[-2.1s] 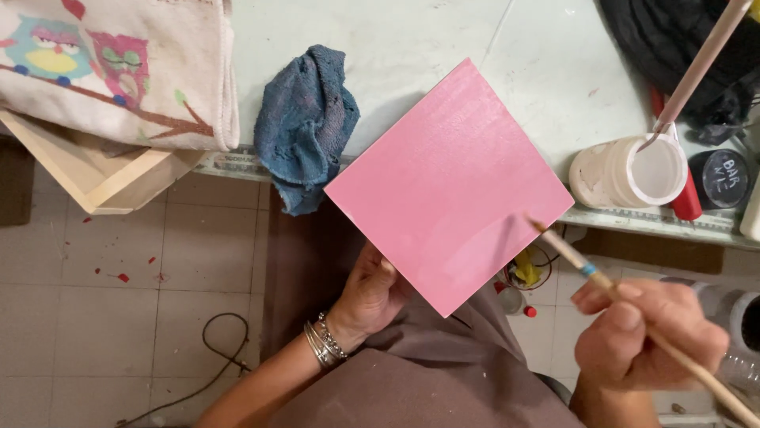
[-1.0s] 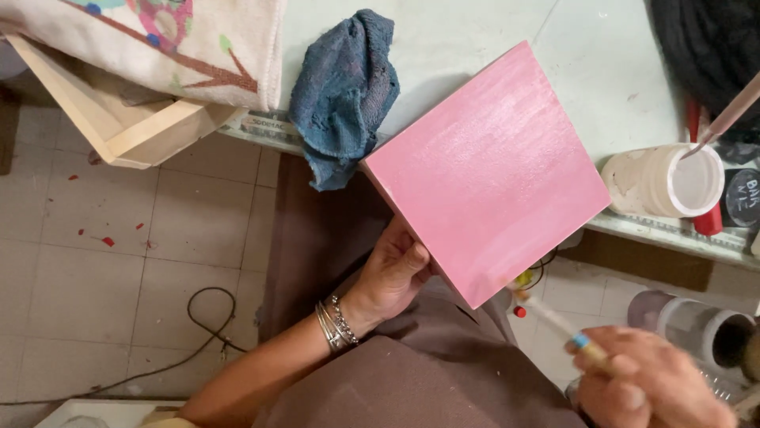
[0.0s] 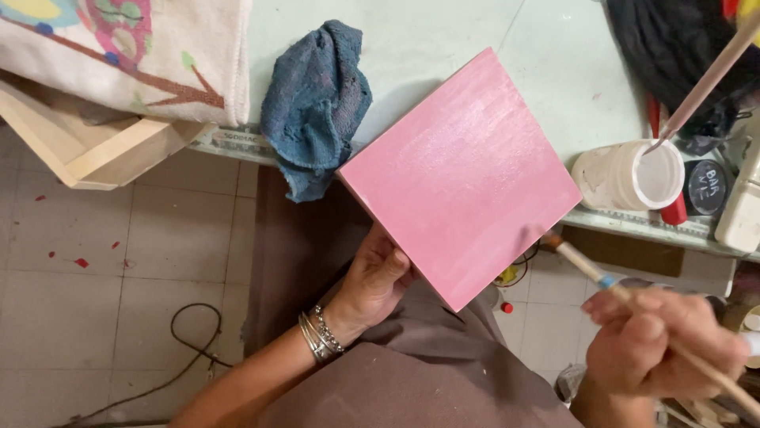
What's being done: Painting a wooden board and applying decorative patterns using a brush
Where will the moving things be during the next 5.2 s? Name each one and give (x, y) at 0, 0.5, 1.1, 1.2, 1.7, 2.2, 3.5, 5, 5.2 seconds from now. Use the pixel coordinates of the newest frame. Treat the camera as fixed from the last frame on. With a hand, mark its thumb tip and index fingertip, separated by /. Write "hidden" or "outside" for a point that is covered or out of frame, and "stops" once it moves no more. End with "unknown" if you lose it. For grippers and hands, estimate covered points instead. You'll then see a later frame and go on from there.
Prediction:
wooden paintbrush with blue band: (651, 321) (684, 311) (632, 319) (565, 350) (583, 342) (581, 351) (531, 341) (651, 293) (532, 368)
right hand: (646, 316)/(659, 311) (682, 310)/(696, 303) (623, 304)/(607, 306) (568, 351)/(562, 340) (576, 338)/(565, 343) (574, 347)/(567, 325) (538, 334)/(541, 315) (632, 279)/(637, 278) (550, 367)/(546, 353)

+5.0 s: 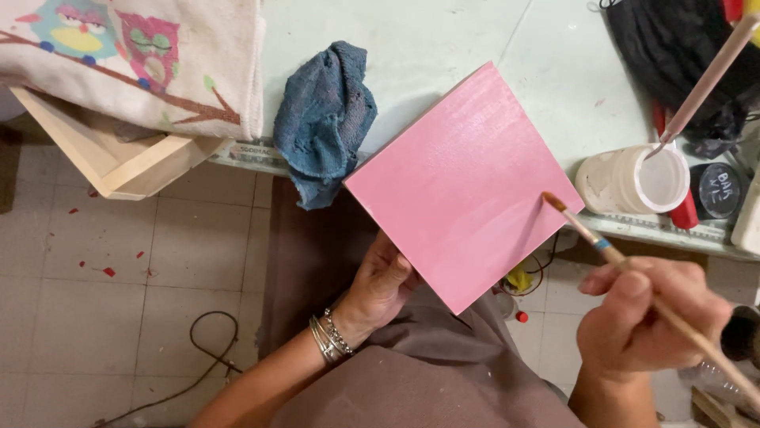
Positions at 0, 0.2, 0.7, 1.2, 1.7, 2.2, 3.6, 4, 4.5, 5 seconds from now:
pink square wooden box: (465, 188) (465, 186) (464, 184) (465, 188) (463, 189) (461, 189) (466, 200) (481, 207) (482, 209) (494, 242)
wooden paintbrush with blue band: (647, 291) (530, 366) (549, 381) (597, 355) (677, 302) (659, 348) (682, 306) (635, 300) (636, 289) (653, 264)
left hand: (405, 261)/(419, 221) (405, 263)/(419, 227) (405, 260)/(417, 223) (406, 261)/(422, 224) (404, 263)/(420, 230) (403, 264)/(418, 232) (441, 287)/(432, 245) (441, 289)/(440, 252) (385, 218)/(426, 206) (441, 319)/(404, 216)
right hand: (627, 278)/(634, 278) (547, 366)/(544, 352) (565, 382)/(555, 368) (594, 341)/(631, 345) (675, 292)/(684, 297) (661, 331)/(661, 329) (667, 327)/(665, 313) (524, 347)/(627, 305) (544, 294)/(628, 295) (595, 264)/(646, 276)

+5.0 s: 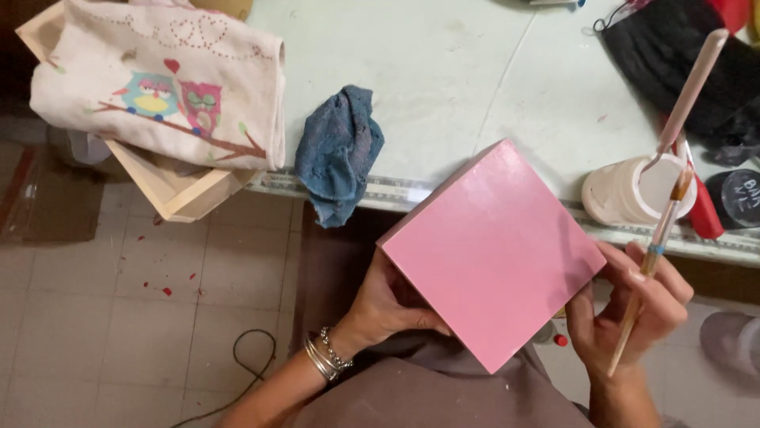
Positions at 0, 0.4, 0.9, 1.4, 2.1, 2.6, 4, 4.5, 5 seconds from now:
pink square wooden box: (493, 253) (484, 246) (479, 241) (497, 252) (504, 256) stops
wooden paintbrush with blue band: (647, 271) (636, 220) (631, 209) (643, 172) (646, 303) (547, 303) (533, 307) (627, 293) (672, 280)
left hand: (444, 326)/(411, 232) (437, 315)/(432, 276) (406, 312)/(394, 229) (455, 332)/(425, 254) (476, 332)/(441, 266) (491, 333)/(451, 268) (491, 328)/(451, 269) (487, 331)/(452, 268) (490, 331)/(450, 260)
right hand: (595, 273)/(636, 281) (593, 232)/(628, 219) (598, 250)/(617, 216) (621, 192)/(623, 180) (635, 284)/(655, 279) (540, 286)/(547, 277) (519, 291)/(528, 279) (620, 272)/(631, 268) (658, 255)/(665, 251)

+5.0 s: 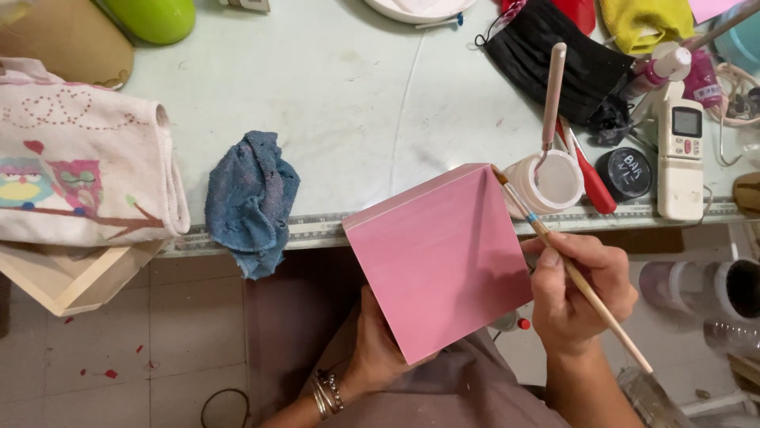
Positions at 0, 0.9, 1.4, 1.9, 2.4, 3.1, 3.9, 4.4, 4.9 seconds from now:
pink square wooden box: (438, 262) (439, 261) (437, 261) (444, 254) (443, 251) stops
wooden paintbrush with blue band: (570, 266) (571, 280) (523, 290) (508, 289) (483, 300) (488, 322) (466, 343) (461, 335) (456, 314)
right hand: (555, 245)/(559, 241) (555, 260)/(561, 256) (509, 266)/(512, 266) (488, 270)/(496, 270) (474, 278)/(480, 273) (477, 316)/(486, 296) (440, 323)/(438, 318) (447, 326)/(442, 327) (437, 305)/(441, 292)

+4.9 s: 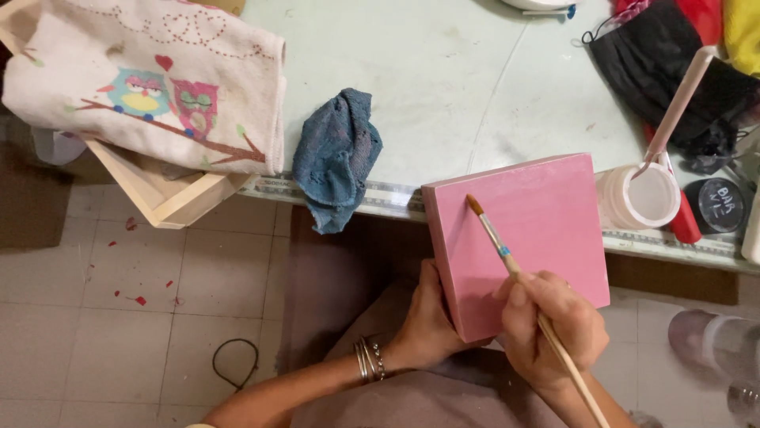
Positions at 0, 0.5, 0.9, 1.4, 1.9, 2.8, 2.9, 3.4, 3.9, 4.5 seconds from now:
pink square wooden box: (517, 245) (516, 245) (512, 248) (510, 248) (521, 272) (533, 265) (529, 260) (500, 217) (501, 203) (495, 204)
wooden paintbrush with blue band: (537, 309) (535, 302) (592, 285) (728, 316) outside (608, 377) (652, 374) (613, 387) (639, 369) (726, 345)
left hand: (493, 330)/(449, 273) (495, 330)/(452, 275) (496, 329)/(455, 272) (499, 305)/(463, 245) (474, 329)/(450, 267) (477, 330)/(448, 270) (477, 334)/(446, 274) (489, 313)/(447, 251) (499, 298)/(452, 247) (471, 320)/(442, 233)
right hand: (516, 296)/(524, 284) (522, 281)/(522, 281) (578, 257)/(591, 259) (705, 297)/(730, 299) outside (622, 397)/(598, 398) (684, 387)/(655, 397) (643, 402)/(620, 380) (621, 354)/(614, 341) (712, 324)/(717, 332)

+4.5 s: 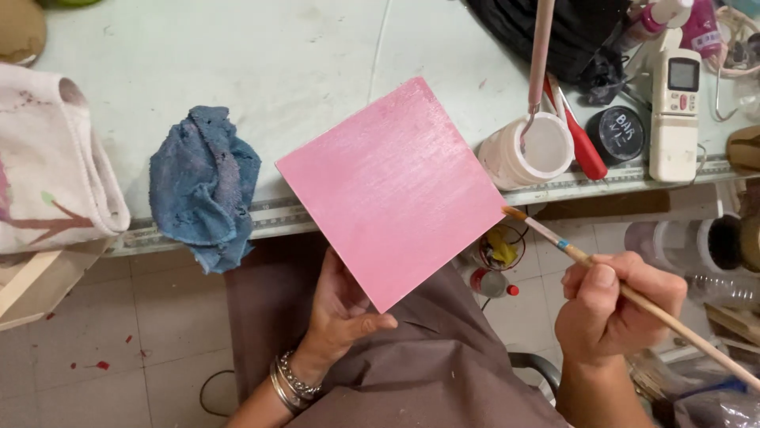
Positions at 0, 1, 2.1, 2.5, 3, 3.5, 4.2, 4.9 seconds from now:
pink square wooden box: (393, 193) (397, 183) (406, 174) (403, 195) stops
wooden paintbrush with blue band: (623, 290) (575, 289) (501, 341) (511, 354) (485, 365) (487, 364) (476, 358) (530, 338)
left hand: (391, 322)/(350, 235) (359, 283)/(361, 243) (376, 281)/(372, 241) (380, 293)/(375, 241) (377, 292)/(375, 248) (377, 293)/(375, 246) (378, 294)/(377, 250) (376, 296)/(374, 240)
right hand: (607, 272)/(616, 277) (568, 281)/(577, 278) (499, 362)/(502, 355) (525, 368)/(523, 363) (497, 378)/(501, 369) (500, 372)/(491, 368) (486, 358)/(485, 365) (528, 331)/(514, 345)

